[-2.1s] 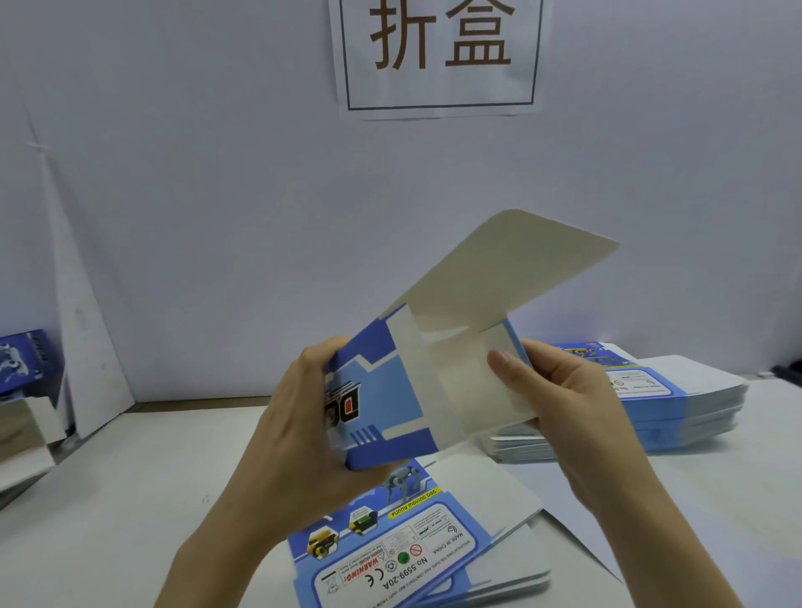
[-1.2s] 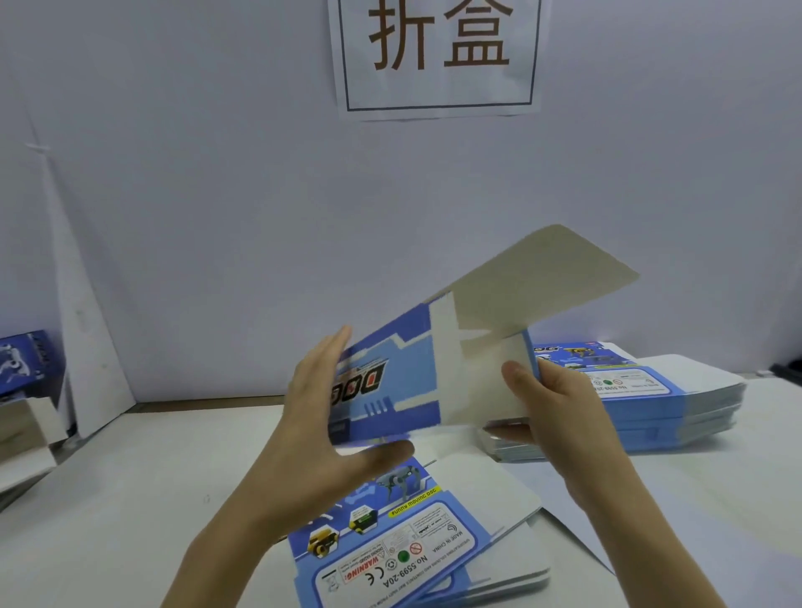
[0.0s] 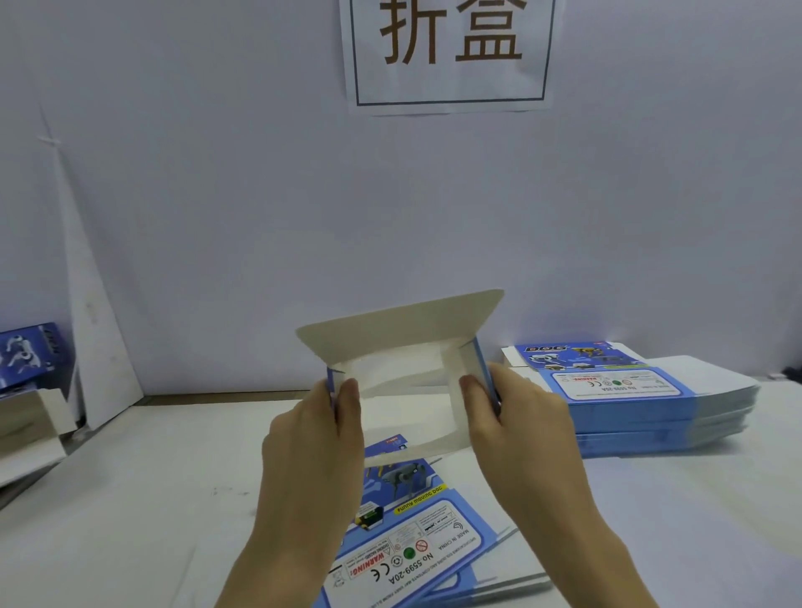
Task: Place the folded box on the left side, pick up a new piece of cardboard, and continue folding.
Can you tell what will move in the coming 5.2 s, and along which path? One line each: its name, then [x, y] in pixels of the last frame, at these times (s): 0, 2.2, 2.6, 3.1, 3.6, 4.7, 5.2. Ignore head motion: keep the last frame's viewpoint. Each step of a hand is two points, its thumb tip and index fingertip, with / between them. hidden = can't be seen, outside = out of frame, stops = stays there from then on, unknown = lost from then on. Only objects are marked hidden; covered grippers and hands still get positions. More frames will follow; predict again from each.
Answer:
blue toy dog box: [411, 389] [412, 393] [398, 387] [406, 390] [401, 390] [377, 392] [386, 393]
left hand: [338, 370]/[343, 423] [443, 440]/[395, 308] [413, 494]/[367, 310] [456, 473]/[393, 301] [429, 504]/[379, 307] [414, 495]/[365, 306] [428, 494]/[386, 302]
right hand: [469, 367]/[485, 414] [452, 404]/[444, 410] [525, 338]/[540, 312] [476, 393]/[443, 393] [556, 332]/[552, 292] [522, 350]/[492, 346] [519, 340]/[513, 305]

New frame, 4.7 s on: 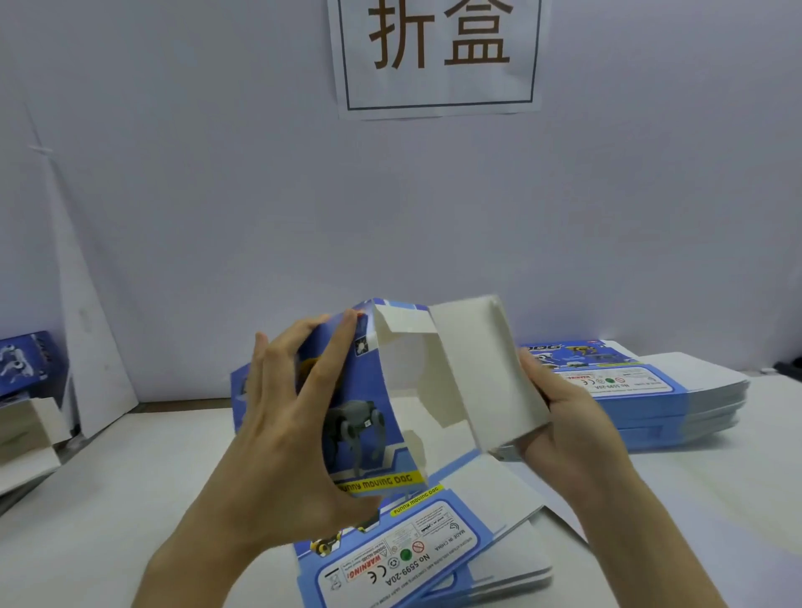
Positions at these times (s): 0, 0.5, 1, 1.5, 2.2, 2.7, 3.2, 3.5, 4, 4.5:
blue toy dog box: [370, 395] [377, 395] [365, 396] [359, 400] [335, 382] [360, 400] [359, 403] [353, 406] [409, 307] [381, 314]
left hand: [407, 497]/[355, 310] [421, 495]/[376, 305] [435, 484]/[372, 303] [428, 481]/[358, 307] [406, 439]/[322, 285] [439, 486]/[404, 320] [439, 487]/[396, 315] [439, 486]/[395, 320] [391, 418]/[350, 328] [413, 428]/[388, 345]
right hand: [514, 350]/[484, 347] [508, 341]/[502, 307] [448, 370]/[421, 306] [405, 403]/[393, 314] [402, 403]/[389, 323] [424, 413]/[428, 296] [439, 400]/[432, 307] [422, 406]/[421, 315] [453, 372]/[489, 310] [443, 390]/[468, 329]

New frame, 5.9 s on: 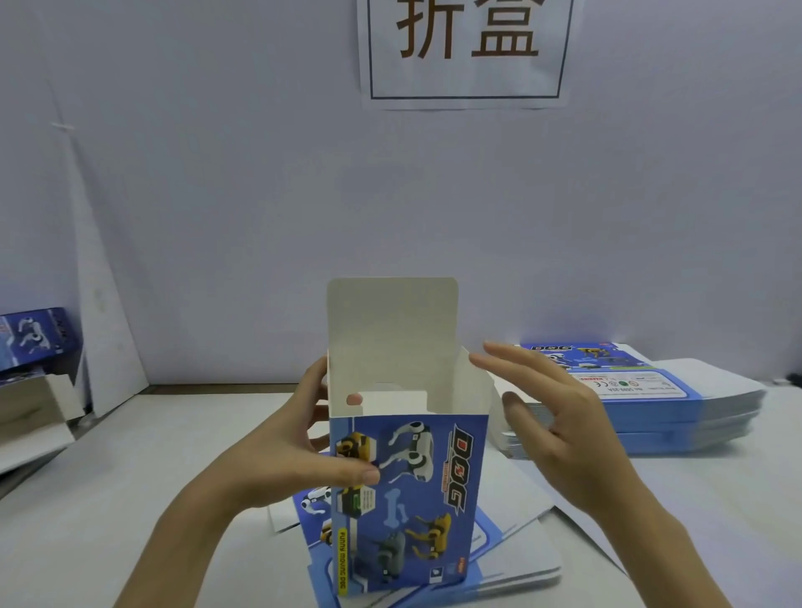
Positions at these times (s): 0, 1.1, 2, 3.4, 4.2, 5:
blue toy dog box: [403, 483] [396, 483] [438, 460] [438, 460] [399, 455] [397, 454]
left hand: [377, 475]/[355, 342] [373, 472]/[358, 358] [368, 386]/[382, 350] [363, 365]/[336, 332] [457, 492]/[341, 410] [455, 487]/[344, 416]
right hand: [498, 392]/[469, 357] [484, 431]/[458, 379] [488, 414]/[482, 384] [489, 412]/[486, 360] [420, 273]/[440, 235] [455, 292]/[456, 295]

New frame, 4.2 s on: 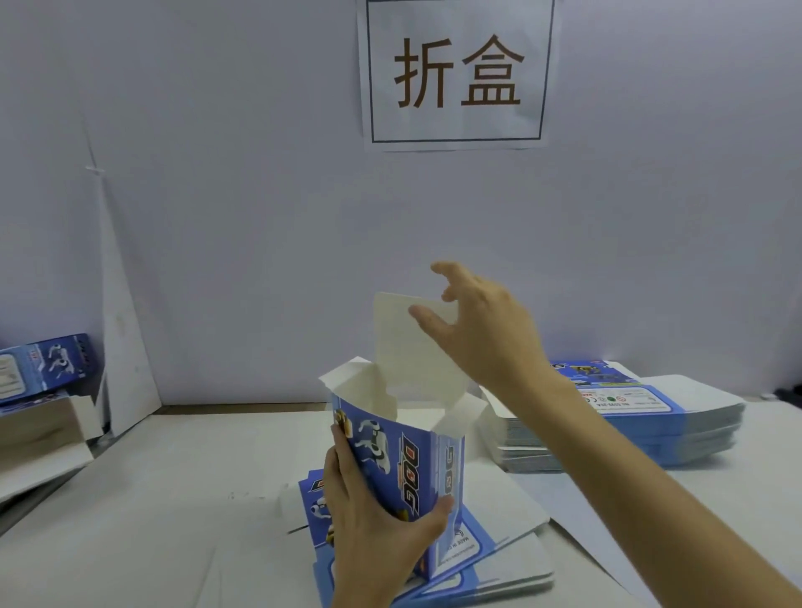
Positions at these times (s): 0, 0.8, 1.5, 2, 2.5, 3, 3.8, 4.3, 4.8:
blue toy dog box: [399, 464] [396, 463] [402, 461] [397, 460] [396, 457] [386, 386] [422, 340] [417, 341] [370, 313]
left hand: [453, 499]/[346, 424] [450, 495]/[348, 431] [453, 499]/[353, 426] [452, 494]/[361, 427] [450, 494]/[357, 426] [415, 384]/[328, 354] [388, 364]/[392, 396] [384, 358]/[394, 393] [411, 366]/[371, 333]
right hand: [416, 300]/[434, 266] [448, 316]/[449, 318] [471, 339]/[461, 328] [442, 313]/[445, 324] [424, 320]/[435, 321] [409, 450]/[435, 359] [480, 389]/[464, 344] [475, 394]/[462, 345] [407, 418]/[409, 338]

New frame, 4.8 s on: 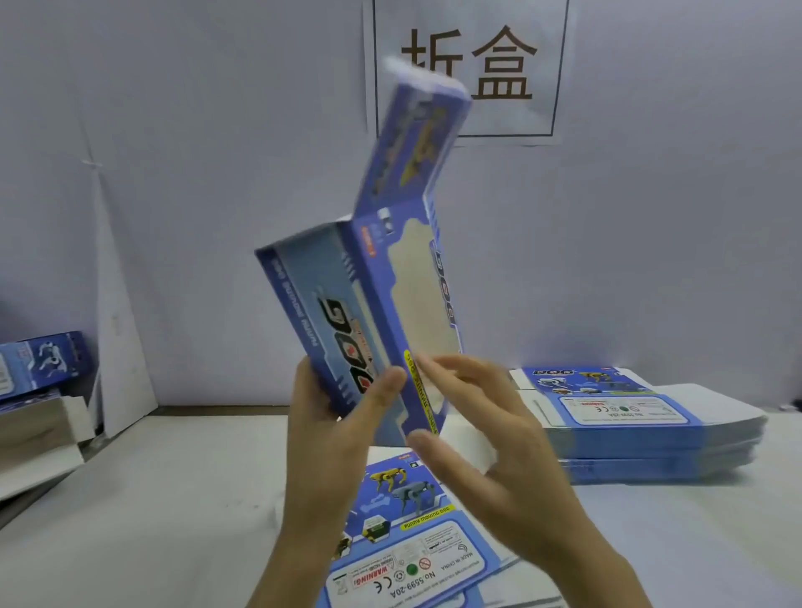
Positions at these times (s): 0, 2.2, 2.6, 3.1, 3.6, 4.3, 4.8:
blue toy dog box: [370, 320] outside outside hidden hidden hidden hidden
blue toy dog box: [401, 537] [379, 532] [380, 525] [360, 388] [400, 383] [418, 408] [427, 411]
left hand: [415, 376]/[372, 338] [365, 494]/[346, 466] [363, 512]/[340, 485] [278, 374]/[293, 359] [328, 374]/[308, 324] [407, 427]/[358, 359] [362, 402]/[352, 383]
right hand: [409, 434]/[413, 346] [385, 599]/[366, 513] [396, 544]/[375, 517] [436, 423]/[443, 381] [449, 408]/[481, 340] [442, 416]/[444, 428] [475, 399]/[471, 424]

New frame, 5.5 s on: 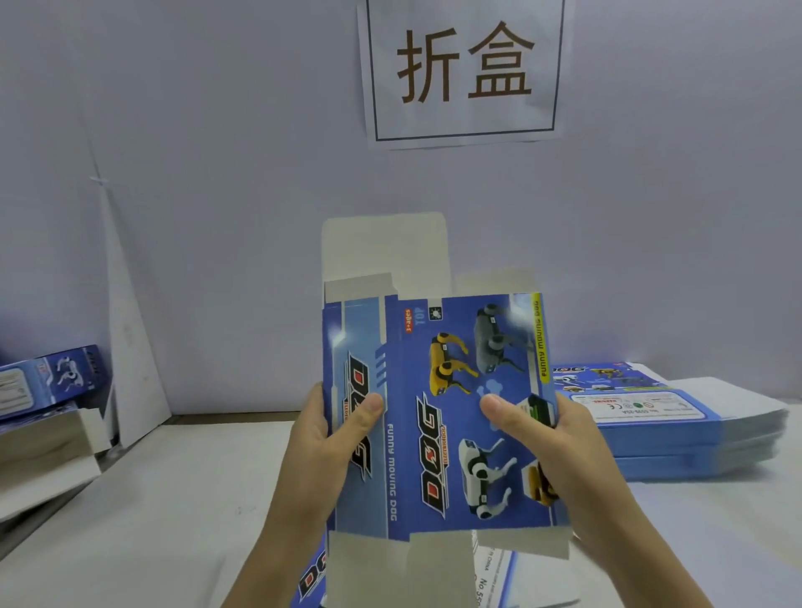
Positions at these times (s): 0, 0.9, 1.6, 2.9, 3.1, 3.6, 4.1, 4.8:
blue toy dog box: [436, 414] [449, 401] [474, 416] [449, 403] [446, 399] [449, 392] [474, 408] [440, 405]
left hand: [379, 401]/[368, 385] [416, 484]/[380, 386] [424, 499]/[401, 406] [417, 489]/[388, 375] [417, 490]/[386, 379] [414, 481]/[386, 368] [446, 478]/[423, 353] [366, 398]/[368, 456]
right hand: [483, 396]/[487, 419] [541, 372]/[467, 369] [571, 397]/[493, 371] [500, 376]/[493, 413] [514, 370]/[513, 417] [535, 363]/[483, 386] [533, 394]/[533, 423] [503, 395]/[513, 436]

